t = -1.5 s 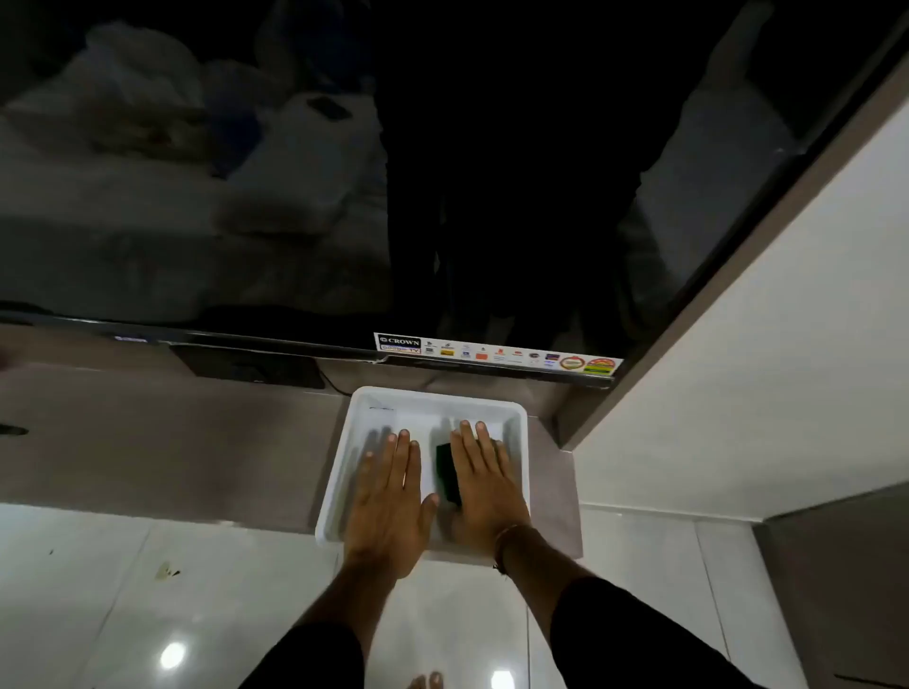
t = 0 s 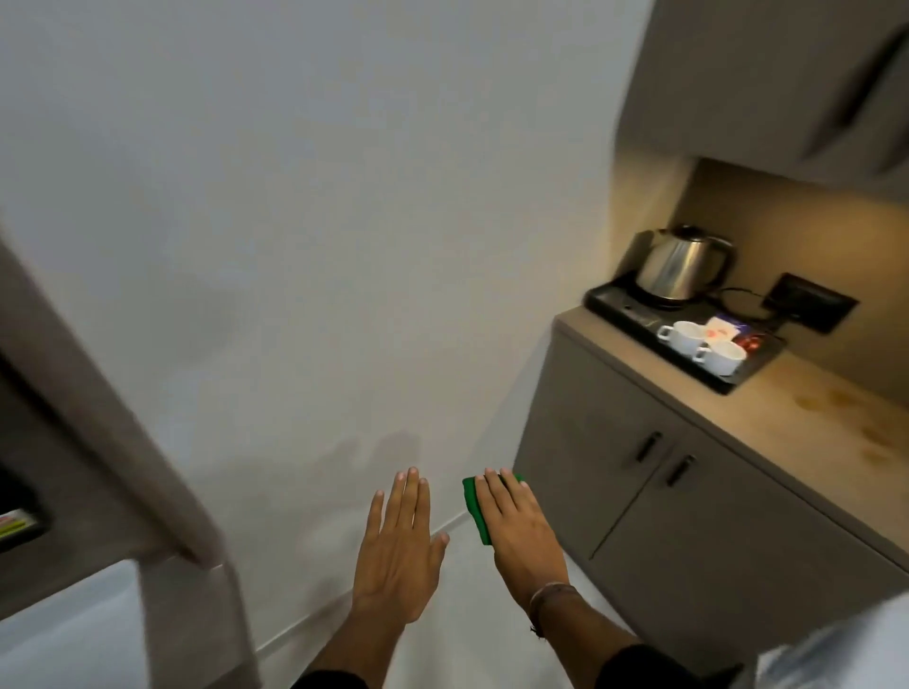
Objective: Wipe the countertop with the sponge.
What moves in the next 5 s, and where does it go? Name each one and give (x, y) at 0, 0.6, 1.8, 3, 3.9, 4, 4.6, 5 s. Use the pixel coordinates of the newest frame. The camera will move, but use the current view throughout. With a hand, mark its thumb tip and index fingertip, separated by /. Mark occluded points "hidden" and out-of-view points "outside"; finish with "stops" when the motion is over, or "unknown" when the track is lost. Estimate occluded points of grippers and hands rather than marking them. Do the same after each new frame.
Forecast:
green sponge: (489, 504) (818, 487) (899, 496) (900, 443) (903, 423) (901, 415) (862, 409) (855, 411)
left hand: (457, 525)/(427, 472) (733, 461)/(724, 415) (801, 443)/(798, 412) stops
right hand: (516, 535)/(493, 475) (820, 525)/(825, 464) (866, 494)/(875, 478) (879, 449)/(885, 430) (884, 429)/(881, 406) (873, 409)/(875, 392) (847, 413)/(840, 391) (837, 412)/(829, 391)

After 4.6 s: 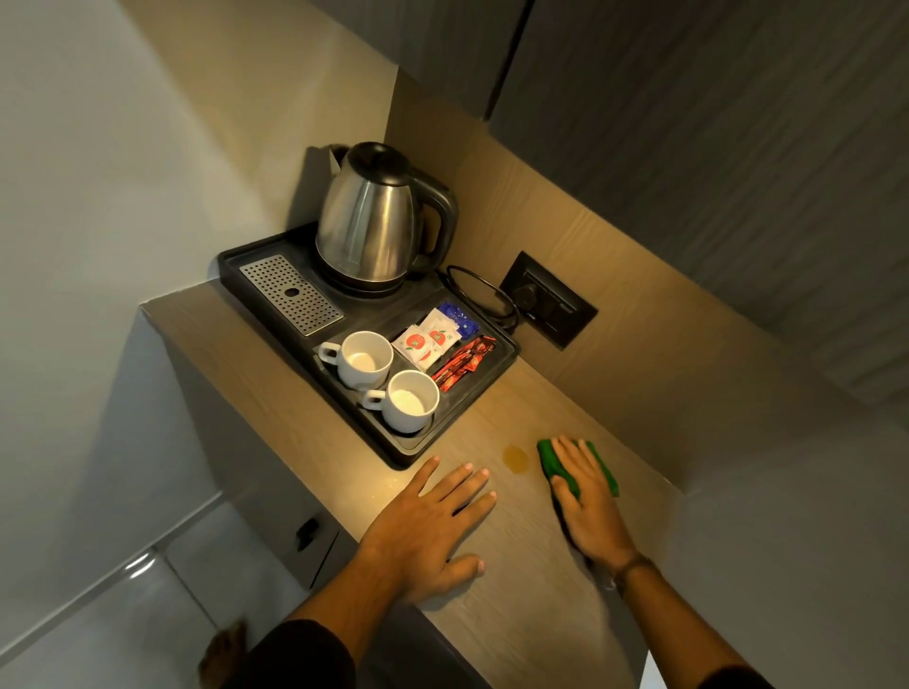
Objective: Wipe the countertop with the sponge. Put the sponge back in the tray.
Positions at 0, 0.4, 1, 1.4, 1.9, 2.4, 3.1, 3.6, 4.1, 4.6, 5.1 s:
green sponge: (575, 467) (566, 475) (539, 468) (542, 479) (548, 559) (544, 587) (563, 633) (501, 659) outside hidden hidden
left hand: (486, 554)/(494, 487) (486, 553)/(495, 486) (485, 554)/(493, 489) (484, 555)/(494, 489) (482, 556)/(492, 490) (483, 557)/(490, 492) (482, 559)/(491, 492) outside/(389, 571) outside unknown
right hand: (559, 472)/(558, 437) (546, 475)/(544, 440) (522, 490)/(518, 451) (523, 505)/(519, 465) (517, 572)/(525, 522) (514, 612)/(531, 556) (512, 649)/(553, 577) outside/(490, 622) outside unknown

